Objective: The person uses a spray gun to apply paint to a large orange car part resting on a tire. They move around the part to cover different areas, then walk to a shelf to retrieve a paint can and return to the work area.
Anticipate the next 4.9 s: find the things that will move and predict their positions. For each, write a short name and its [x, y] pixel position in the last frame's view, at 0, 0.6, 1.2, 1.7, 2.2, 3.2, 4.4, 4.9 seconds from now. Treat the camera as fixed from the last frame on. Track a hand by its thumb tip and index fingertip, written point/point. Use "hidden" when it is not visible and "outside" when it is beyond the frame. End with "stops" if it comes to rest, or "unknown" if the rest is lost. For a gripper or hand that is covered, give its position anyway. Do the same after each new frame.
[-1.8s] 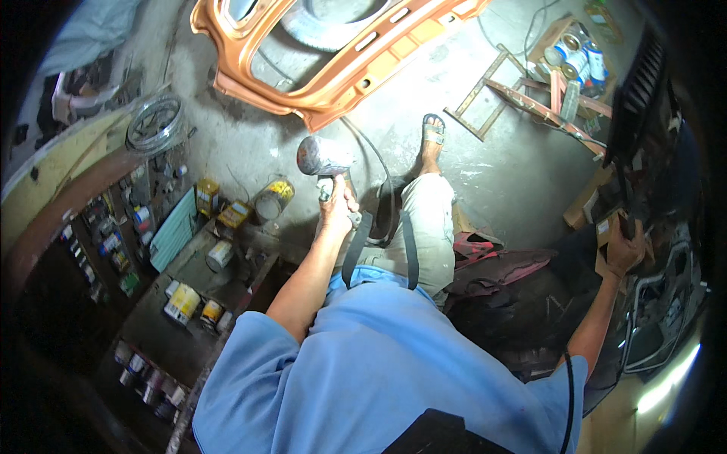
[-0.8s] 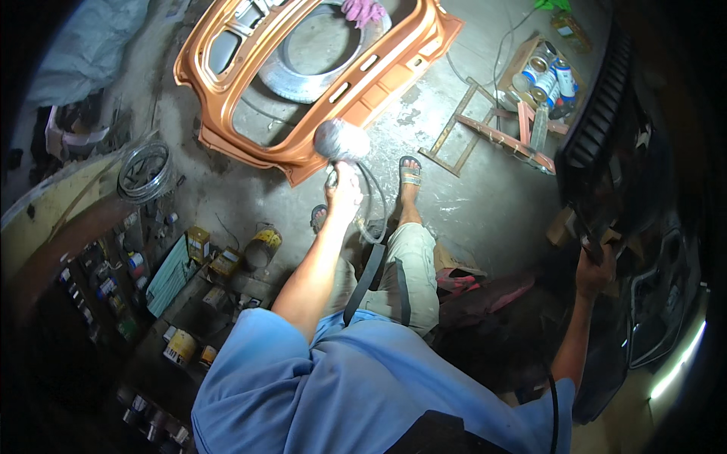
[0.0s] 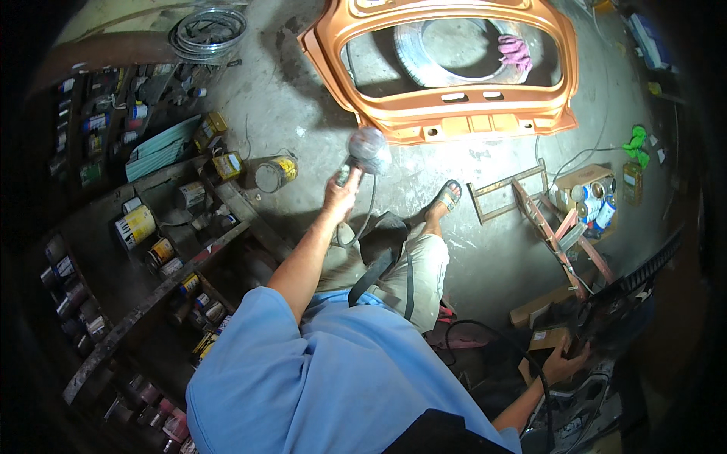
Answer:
metal paint spray gun: [362, 158] [279, 107] [269, 71] [289, 83] [311, 72] outside outside outside
LED work light on a stand: [628, 286] [627, 259] [633, 264] stops
grey air hose: [363, 227] [300, 210] [281, 178] [307, 166] [340, 173] [374, 120] [415, 97] [379, 112]
left hand: [355, 166]/[355, 179] [273, 119]/[278, 131] [261, 84]/[260, 96] [290, 93]/[299, 102] [316, 83]/[323, 96] outside/[394, 1] outside outside/[394, 1]
right hand: [569, 338]/[588, 343] [515, 328]/[544, 337] [468, 318]/[488, 314] [400, 228]/[423, 210] [329, 202]/[339, 181] [355, 178]/[360, 175] [399, 162]/[401, 156] [385, 182]/[388, 177]

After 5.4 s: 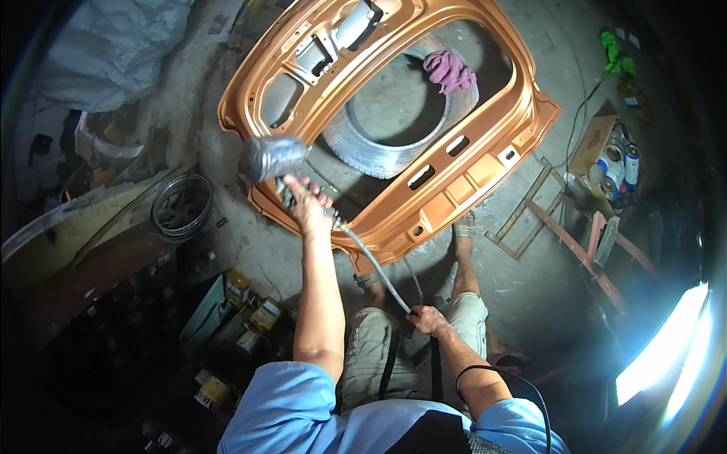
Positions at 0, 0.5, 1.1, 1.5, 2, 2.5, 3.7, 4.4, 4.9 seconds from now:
metal paint spray gun: [276, 167] [286, 132] [362, 43] [297, 127] [257, 167] [255, 176] [363, 84] [401, 52] [371, 75]
grey air hose: [378, 269] [378, 252] [402, 220] [388, 248] [376, 252] [376, 253] [384, 270] [389, 252] [380, 244]
left hand: [282, 175]/[306, 182] [294, 144]/[313, 154] [365, 61]/[377, 80] [305, 138]/[324, 146] [266, 176]/[288, 179] [264, 182]/[285, 186] [359, 103]/[342, 114] [393, 70]/[371, 77] [370, 96]/[357, 106]
right hand: [407, 317]/[410, 312] [399, 311]/[402, 308] [405, 293]/[408, 287] [401, 315]/[408, 296] [397, 317]/[401, 297] [394, 314]/[399, 295] [394, 311]/[399, 291] [395, 296]/[400, 272] [392, 312]/[397, 288]

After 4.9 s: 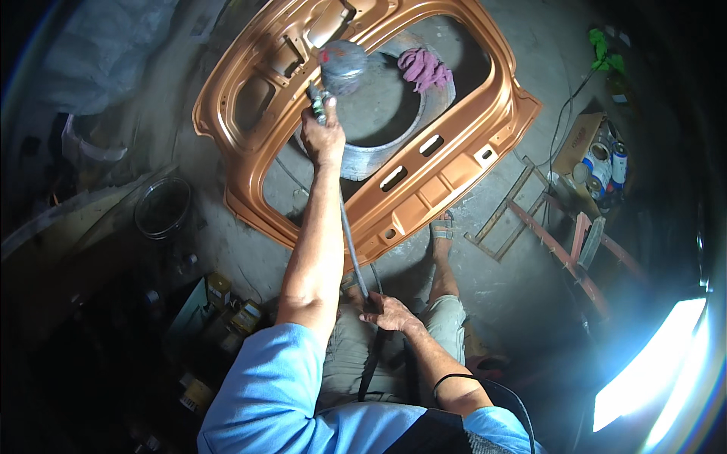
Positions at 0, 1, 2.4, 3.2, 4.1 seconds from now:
metal paint spray gun: [335, 75] [395, 76] [354, 181] [415, 134] [388, 129]
grey air hose: [351, 247] [432, 210] [411, 272] [432, 275] [426, 245]
left hand: [334, 97]/[322, 107] [398, 89]/[412, 101] [358, 197]/[361, 200] [407, 158]/[398, 159] [391, 158]/[385, 151]
right hand: [364, 317]/[369, 292] [412, 298]/[423, 279] [435, 310]/[453, 293] [443, 310]/[454, 295] [440, 304]/[452, 296]

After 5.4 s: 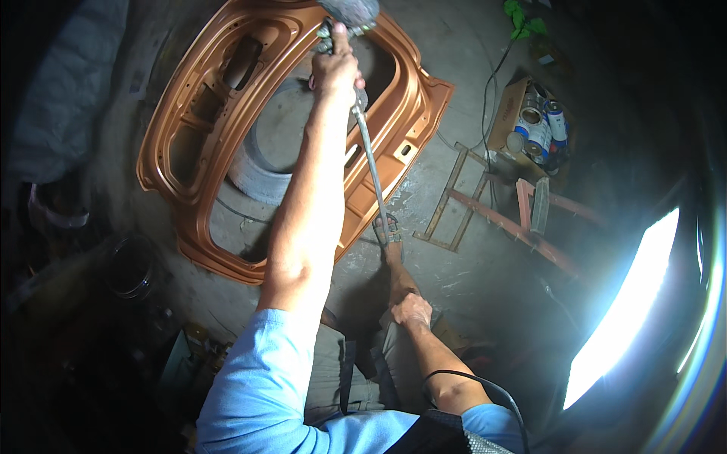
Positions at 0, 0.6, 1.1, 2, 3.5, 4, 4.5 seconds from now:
metal paint spray gun: [345, 16] [407, 70] [272, 217] [147, 346] [140, 244] [189, 122] [240, 53]
grey air hose: [374, 176] [371, 229] [372, 288] [244, 375] [95, 256] [144, 175] [159, 125]
left hand: [340, 25]/[350, 56] [398, 86]/[400, 116] [278, 237]/[277, 237] [148, 356]/[158, 355] [129, 240]/[135, 242] [175, 124]/[173, 142] [223, 57]/[219, 73]
right hand: [393, 308]/[407, 305] [395, 308]/[407, 305] [394, 307]/[404, 292] [296, 371]/[301, 355] [106, 253]/[128, 238] [106, 200]/[112, 200] [106, 203]/[113, 202]

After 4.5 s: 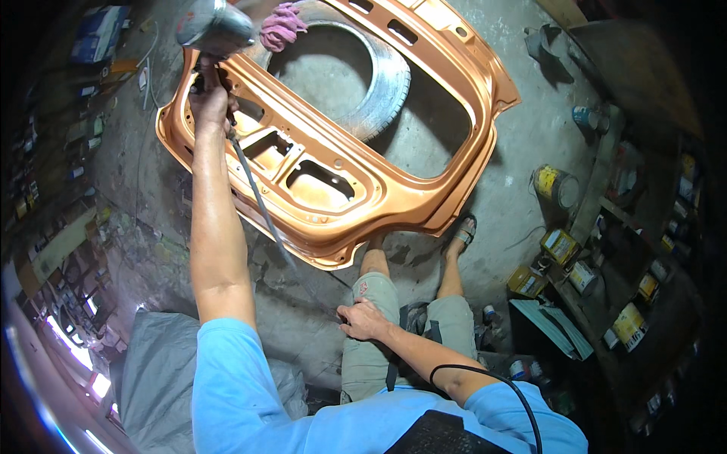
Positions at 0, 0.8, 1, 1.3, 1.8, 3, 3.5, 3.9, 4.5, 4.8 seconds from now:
metal paint spray gun: [214, 37] [271, 51] [220, 15] [290, 25] [359, 22] [490, 141] [535, 235] [485, 296] [344, 357] [361, 382]
grey air hose: [270, 227] [268, 230] [271, 219] [258, 210] [274, 202] [356, 274] [379, 277] [420, 303] [290, 314] [277, 334]
left hand: [209, 57]/[226, 79] [259, 69]/[273, 89] [217, 36]/[230, 60] [279, 40]/[286, 65] [346, 36]/[345, 61] [481, 156]/[463, 156] [524, 243]/[509, 231] [475, 307]/[458, 297] [341, 370]/[326, 362] [345, 392]/[335, 380]
right hand: [343, 329]/[345, 318] [347, 331]/[346, 321] [341, 319]/[340, 307] [338, 323]/[340, 312] [340, 320]/[341, 311] [415, 301]/[419, 281] [464, 311]/[476, 290] [465, 319]/[474, 299] [460, 312]/[466, 296] [471, 325]/[479, 310]

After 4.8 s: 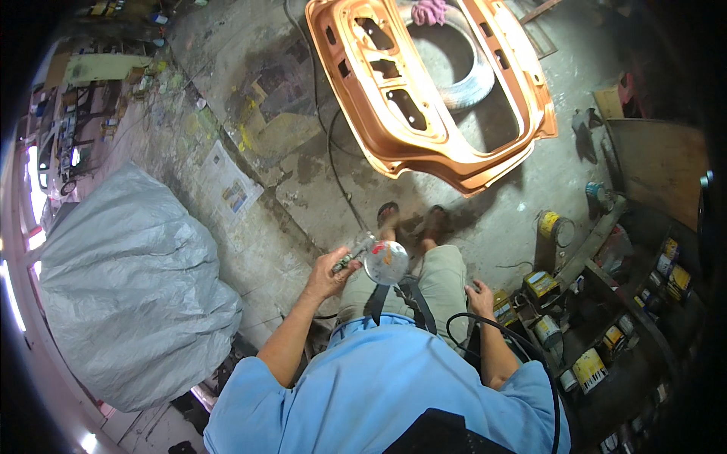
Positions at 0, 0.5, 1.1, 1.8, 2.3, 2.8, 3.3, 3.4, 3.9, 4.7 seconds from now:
metal paint spray gun: [376, 260] [370, 203] [268, 74] [286, 117] [266, 63] [251, 24] outside outside outside outside
grey air hose: [334, 165] [317, 165] [234, 199] [265, 43] [244, 13] outside outside outside outside outside
left hand: [357, 261]/[347, 252] [353, 217]/[345, 218] [254, 93]/[256, 106] [264, 127]/[266, 132] [248, 72]/[250, 84] [235, 33]/[237, 42] outside/[229, 8] outside outside outside
right hand: [466, 288]/[475, 281] [503, 266]/[503, 265] [426, 301]/[429, 297] [412, 295]/[416, 291] [342, 277]/[349, 276] [298, 262]/[305, 264] [328, 136]/[338, 141] [327, 124]/[337, 131] [214, 120]/[220, 127] outside

